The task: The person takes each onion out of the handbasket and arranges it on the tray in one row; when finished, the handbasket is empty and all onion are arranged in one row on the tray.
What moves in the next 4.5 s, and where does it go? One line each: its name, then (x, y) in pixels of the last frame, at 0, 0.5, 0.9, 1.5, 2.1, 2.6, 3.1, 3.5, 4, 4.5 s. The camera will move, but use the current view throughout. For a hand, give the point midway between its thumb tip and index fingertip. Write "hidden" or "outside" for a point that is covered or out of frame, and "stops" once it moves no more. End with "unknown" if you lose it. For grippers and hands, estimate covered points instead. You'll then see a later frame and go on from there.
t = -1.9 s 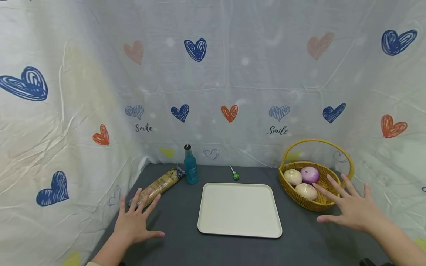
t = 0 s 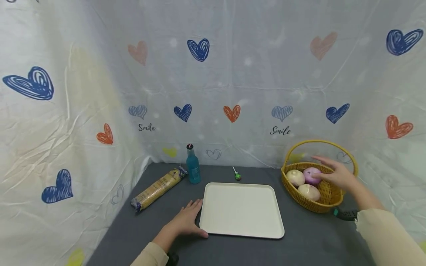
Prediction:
purple onion: (312, 176) (312, 176) (312, 176) (312, 177) (312, 174) (308, 169) (306, 166) (301, 166) (288, 167) (271, 171)
right hand: (312, 165) (308, 167) (306, 170) (306, 173) (307, 173) (303, 168) (301, 165) (296, 166) (285, 169) (268, 174)

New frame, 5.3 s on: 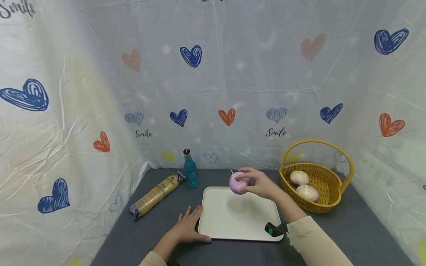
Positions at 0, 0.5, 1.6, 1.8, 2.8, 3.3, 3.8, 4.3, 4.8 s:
purple onion: (239, 183) (226, 193) (218, 203) stops
right hand: (237, 186) (222, 195) (213, 201) (213, 202) (220, 190) (230, 185) (242, 183) (259, 179) (279, 174)

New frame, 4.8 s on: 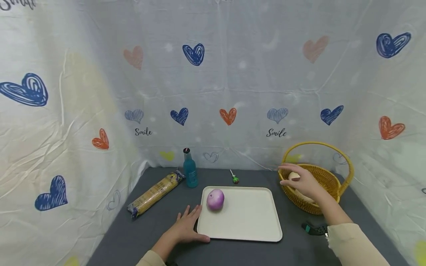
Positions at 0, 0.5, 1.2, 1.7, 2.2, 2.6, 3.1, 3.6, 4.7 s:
white onion: (296, 178) (296, 178) (296, 178) (298, 179) (297, 179) (299, 173) (297, 173) (295, 173) (267, 190)
right hand: (279, 175) (296, 168) (296, 172) (295, 175) (293, 178) (295, 173) (294, 173) (292, 173) (266, 192)

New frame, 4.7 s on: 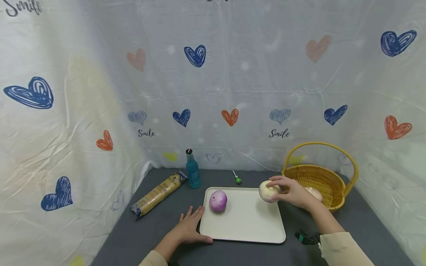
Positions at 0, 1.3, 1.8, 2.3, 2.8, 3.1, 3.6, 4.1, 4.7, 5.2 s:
white onion: (270, 191) (244, 203) stops
right hand: (268, 193) (239, 205) (236, 202) (237, 200) (242, 196) (250, 191) (273, 184) (296, 176) (307, 185) (306, 192)

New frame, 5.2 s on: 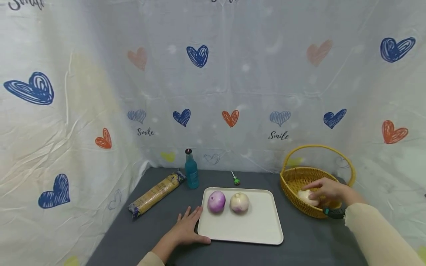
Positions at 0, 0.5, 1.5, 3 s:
white onion: (308, 197) (308, 192) (300, 188) (264, 206)
right hand: (304, 194) (306, 189) (300, 186) (260, 204)

